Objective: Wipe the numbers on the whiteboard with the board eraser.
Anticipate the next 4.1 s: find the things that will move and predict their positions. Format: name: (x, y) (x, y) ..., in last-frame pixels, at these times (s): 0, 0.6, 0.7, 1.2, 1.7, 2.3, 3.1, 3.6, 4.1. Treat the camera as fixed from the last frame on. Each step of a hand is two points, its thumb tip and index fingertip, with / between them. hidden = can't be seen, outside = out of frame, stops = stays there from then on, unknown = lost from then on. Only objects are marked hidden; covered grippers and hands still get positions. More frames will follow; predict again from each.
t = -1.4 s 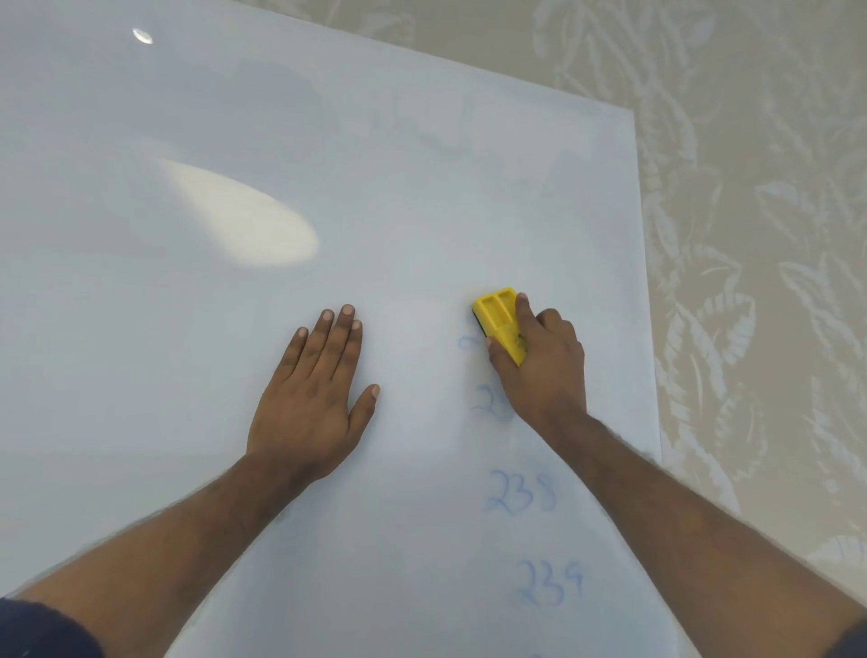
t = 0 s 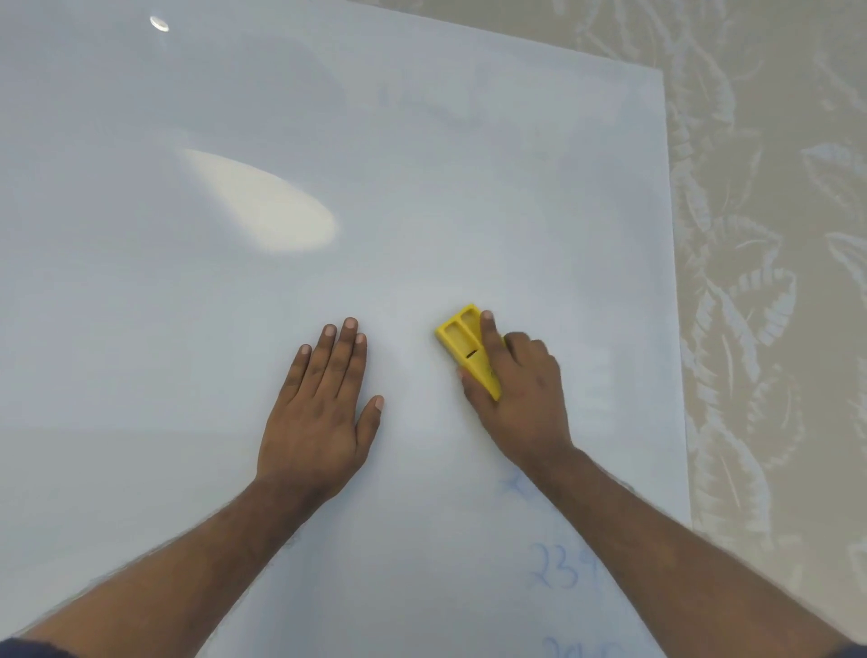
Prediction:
yellow board eraser: (475, 353) (509, 381) (489, 435) (518, 432) (556, 470) (556, 561) (589, 570) outside (621, 634)
left hand: (370, 394)/(350, 336) (371, 422)/(349, 364) (373, 437)/(352, 378) (383, 478)/(359, 418) (386, 510)/(364, 449) (390, 552)/(368, 486) (393, 595)/(374, 528) (394, 606)/(376, 537) (390, 622)/(376, 550)
right hand: (471, 370)/(493, 318) (498, 402)/(528, 352) (484, 451)/(507, 396) (505, 455)/(534, 405) (552, 488)/(572, 437) (565, 579)/(557, 518) (595, 590)/(595, 531) outside (608, 654)/(643, 608)

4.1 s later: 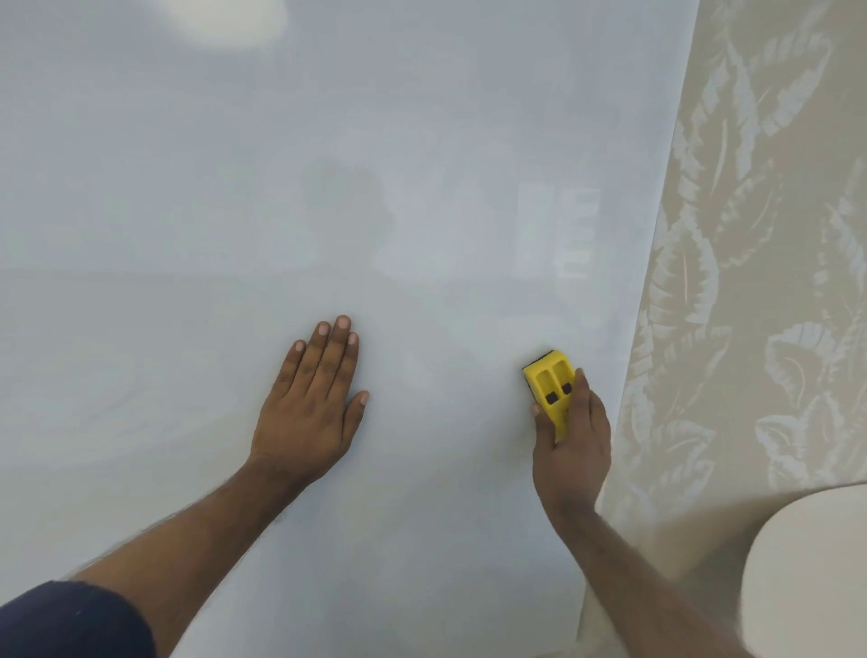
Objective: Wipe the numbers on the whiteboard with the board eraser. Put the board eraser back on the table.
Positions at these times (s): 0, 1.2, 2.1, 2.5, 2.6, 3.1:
yellow board eraser: (558, 393) (340, 423) (828, 565) outside outside outside
left hand: (358, 383)/(341, 327) (314, 428)/(329, 378) (727, 575)/(778, 504) outside outside outside
right hand: (544, 407)/(581, 375) (336, 450)/(350, 386) outside outside outside outside

